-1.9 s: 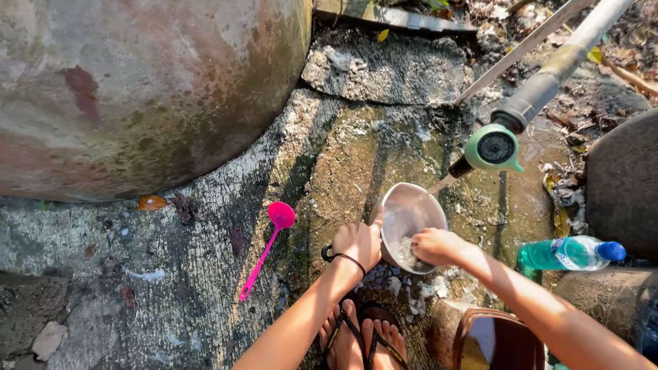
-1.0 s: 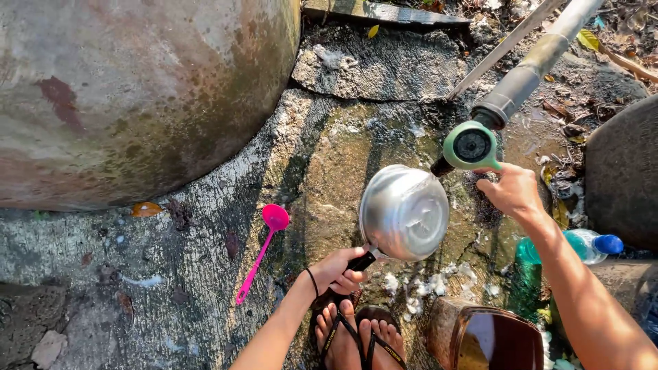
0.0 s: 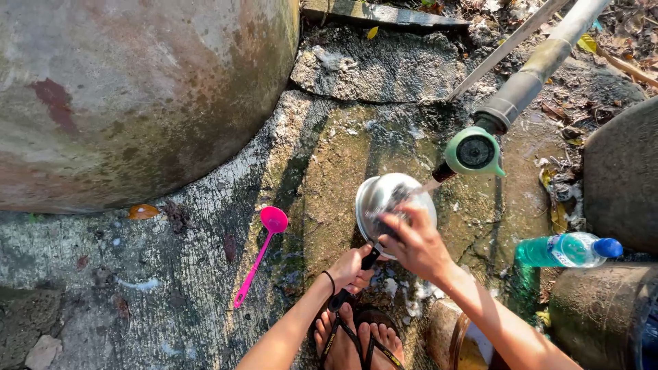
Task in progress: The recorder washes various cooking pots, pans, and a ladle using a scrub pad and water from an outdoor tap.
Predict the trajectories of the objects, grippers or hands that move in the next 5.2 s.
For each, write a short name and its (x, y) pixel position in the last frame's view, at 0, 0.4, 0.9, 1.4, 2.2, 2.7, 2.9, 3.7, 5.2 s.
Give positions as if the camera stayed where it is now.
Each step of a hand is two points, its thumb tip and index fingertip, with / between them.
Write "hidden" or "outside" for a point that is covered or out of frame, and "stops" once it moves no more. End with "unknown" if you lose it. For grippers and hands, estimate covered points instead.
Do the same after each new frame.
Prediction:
steel saucepan with black handle: (394, 213) (394, 223) (396, 222) (396, 219) (410, 232) (410, 217) (399, 229) (384, 204) (388, 221)
steel wool scrub pad: (390, 222) (403, 199) (416, 211) (418, 211) (404, 190) (382, 235) (384, 197) (397, 223) (466, 219)
left hand: (368, 245)/(388, 259) (366, 248)/(377, 244) (369, 249)/(372, 245) (372, 244)/(376, 247) (385, 253)/(388, 246) (379, 264)/(378, 260) (376, 256)/(374, 250) (373, 236)/(376, 267) (336, 256)/(353, 227)
right hand: (382, 240)/(381, 215) (396, 193)/(403, 184) (411, 193)/(420, 189) (407, 188)/(413, 185) (398, 200)/(398, 190) (374, 251)/(374, 236) (380, 198)/(384, 193) (391, 223)/(400, 208) (456, 179)/(451, 179)

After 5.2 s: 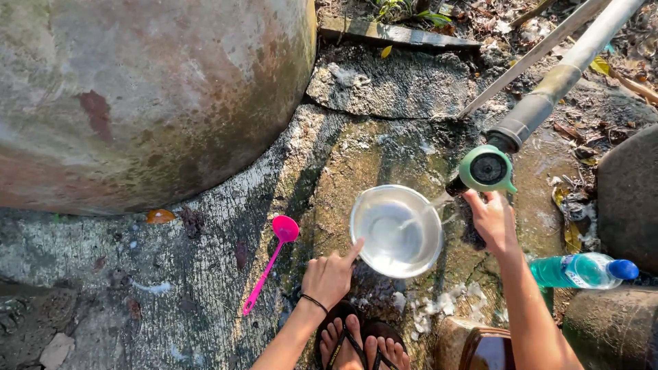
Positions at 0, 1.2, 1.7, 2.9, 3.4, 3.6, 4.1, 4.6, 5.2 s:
steel saucepan with black handle: (396, 231) (377, 206) (337, 227) (368, 250) (394, 259) (396, 259) (394, 254) (407, 273) (378, 252)
steel wool scrub pad: (473, 230) (447, 237) (451, 276) stops
yellow sponge: outside outside outside outside outside outside outside (386, 247) (379, 242)
left hand: (344, 264)/(361, 236) (317, 236)/(321, 209) (311, 278)/(297, 270) (308, 295)/(310, 270) (330, 303)/(334, 275) (338, 304)/(338, 278) (353, 305)/(341, 271) (363, 314)/(347, 265) (343, 295)/(335, 262)
right hand: (463, 190)/(459, 191) (449, 249)/(458, 235) (396, 191)/(405, 214) (526, 339)/(526, 349) (373, 352)/(371, 333) (370, 350)/(370, 331) (371, 346)/(373, 334) (398, 264)/(385, 238) (395, 248)/(380, 226)

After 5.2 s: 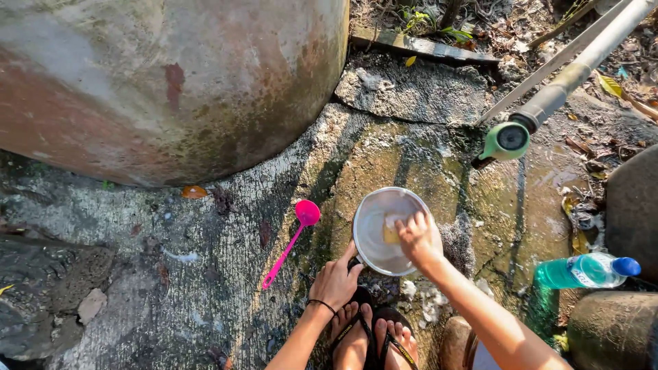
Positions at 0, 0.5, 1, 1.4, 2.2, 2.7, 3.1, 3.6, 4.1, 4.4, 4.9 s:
steel saucepan with black handle: (393, 231) (395, 225) (416, 224) (423, 221) (416, 224) (425, 234) (417, 232) (413, 225) (394, 202) (405, 186) (389, 181)
yellow sponge: (393, 229) (396, 203) (396, 192) (387, 190) (415, 231) (435, 220) (436, 196) (426, 210) (403, 229) (379, 242) (387, 218)
left hand: (359, 266)/(353, 238) (361, 264)/(356, 233) (376, 268)/(371, 243) (382, 264)/(382, 245) (378, 261)/(372, 233) (388, 269)/(383, 241) (382, 269)/(377, 240) (377, 262)/(375, 231) (361, 236)/(362, 229) (352, 219)/(366, 218) (369, 218)/(380, 249)
right hand: (408, 235)/(395, 213) (408, 209)/(402, 193) (387, 200)/(387, 195) (385, 193)/(398, 193) (427, 231)/(434, 226) (444, 219)/(446, 212) (439, 209)/(451, 192) (433, 218)/(423, 208) (408, 237)/(403, 223) (373, 266)/(371, 253) (387, 239)/(382, 227)

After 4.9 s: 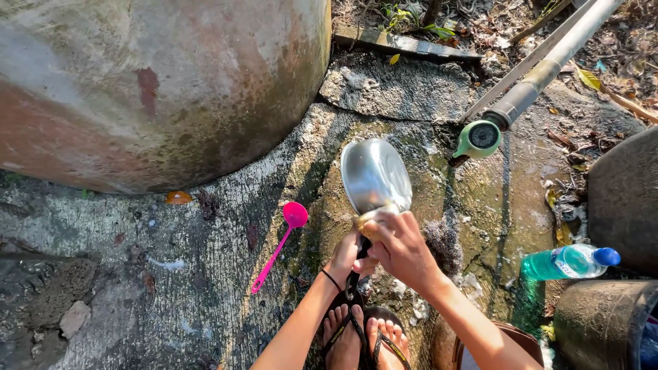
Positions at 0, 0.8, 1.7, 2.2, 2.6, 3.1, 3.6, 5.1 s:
steel saucepan with black handle: (376, 181) (392, 192) (399, 201) (377, 208) (374, 212) (394, 238) (362, 191) (330, 167)
yellow sponge: (374, 218) (407, 214) (399, 219) (395, 222) (415, 208) (415, 188) (402, 216) (356, 277)
left hand: (358, 219)/(369, 249) (361, 221)/(384, 229) (360, 251)/(375, 254) (354, 245)/(365, 257) (349, 248)/(357, 275) (364, 278)/(362, 280) (334, 231)/(347, 266) (322, 205)/(350, 217)
right hand: (374, 238)/(369, 227) (397, 224)/(399, 220) (372, 240)/(374, 233) (401, 225)/(407, 213) (411, 214)/(423, 200) (412, 192)/(414, 182) (394, 220)/(403, 205) (352, 293)/(348, 281)

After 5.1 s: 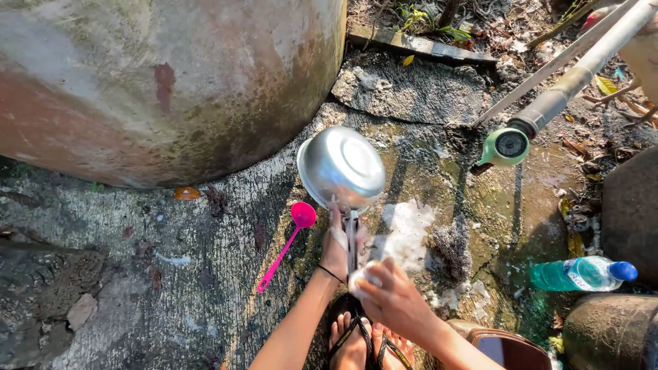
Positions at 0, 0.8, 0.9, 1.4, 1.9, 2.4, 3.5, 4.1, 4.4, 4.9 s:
steel saucepan with black handle: (341, 170) (376, 204) stops
pink plastic ladle: (293, 236) (290, 234) (292, 234) (300, 226) (384, 239) (380, 234) (409, 252) (396, 242) (399, 254) (403, 246)
yellow sponge: (364, 282) (443, 292) (488, 329) (455, 287) (406, 225) (404, 223) (410, 218) (418, 226) (404, 222) (421, 213)
left hand: (330, 207)/(358, 220) (290, 242)/(285, 235) (282, 256)/(275, 251) (285, 250)/(278, 246) (360, 273)/(366, 268) (365, 263)/(367, 255) (388, 267)/(389, 259) (374, 267)/(378, 257) (384, 275)/(397, 273) (387, 274)/(399, 275)
right hand: (359, 297)/(356, 285) (439, 295)/(439, 280) (394, 342)/(397, 331) (381, 331)/(383, 320) (412, 245)/(405, 229) (410, 215)/(401, 206) (408, 222)/(420, 213) (420, 226)/(426, 213) (408, 237)/(409, 225) (416, 227)/(418, 218)

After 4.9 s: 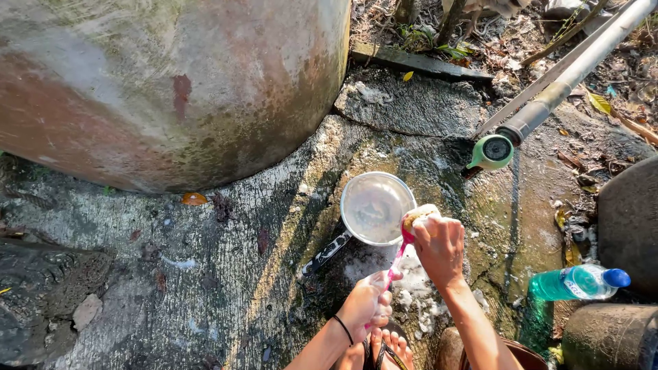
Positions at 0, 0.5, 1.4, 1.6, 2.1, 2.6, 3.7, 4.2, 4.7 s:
pink plastic ladle: (402, 250) (393, 248) (420, 221) (420, 225) (419, 224) (411, 227) (413, 219) (428, 213) (435, 207)
yellow sponge: (419, 219) (418, 241) outside stops
green tap handle: (493, 152) (493, 152) (493, 152) (478, 155) (502, 158) (495, 143) stops
left hand: (386, 278)/(398, 279) (377, 276)/(388, 281) (399, 255)/(404, 267) (395, 260)/(400, 270) (398, 260)/(406, 264) (391, 259)/(394, 250) (403, 253)/(402, 233) (424, 228)/(433, 237) (442, 198)/(449, 197)
right hand: (415, 233)/(417, 225) (425, 230)/(417, 224) (476, 176)/(526, 144) (470, 173)/(495, 150) (507, 171)/(490, 139) (429, 198)/(425, 187) (422, 203)/(413, 202) (444, 186)/(437, 174) (449, 171)/(440, 161)

